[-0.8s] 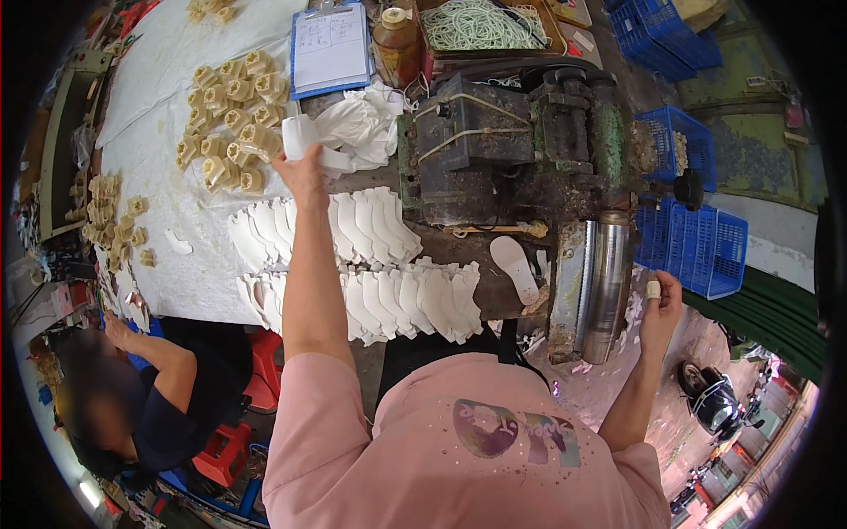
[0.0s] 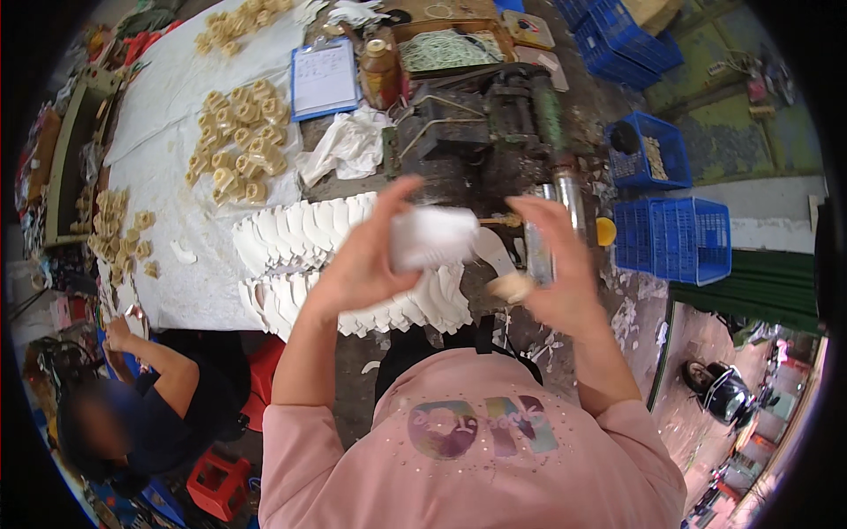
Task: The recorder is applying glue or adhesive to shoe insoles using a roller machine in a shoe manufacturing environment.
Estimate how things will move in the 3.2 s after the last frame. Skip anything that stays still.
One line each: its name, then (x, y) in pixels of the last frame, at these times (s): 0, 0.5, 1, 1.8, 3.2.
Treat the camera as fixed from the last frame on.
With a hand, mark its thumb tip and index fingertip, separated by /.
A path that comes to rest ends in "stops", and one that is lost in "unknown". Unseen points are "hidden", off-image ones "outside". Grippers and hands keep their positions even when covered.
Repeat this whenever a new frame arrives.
stack of white and pink insoles: (433, 237) (470, 246) (471, 256) (492, 265) (490, 274)
left hand: (414, 267)/(415, 178) (412, 271)/(456, 228) (452, 252)/(476, 217) (479, 264)/(507, 234) (532, 299)/(517, 230)
right hand: (500, 281)/(515, 210) (470, 284)/(513, 230) (504, 280)/(516, 255) (510, 305)/(525, 270) (511, 276)/(516, 263)

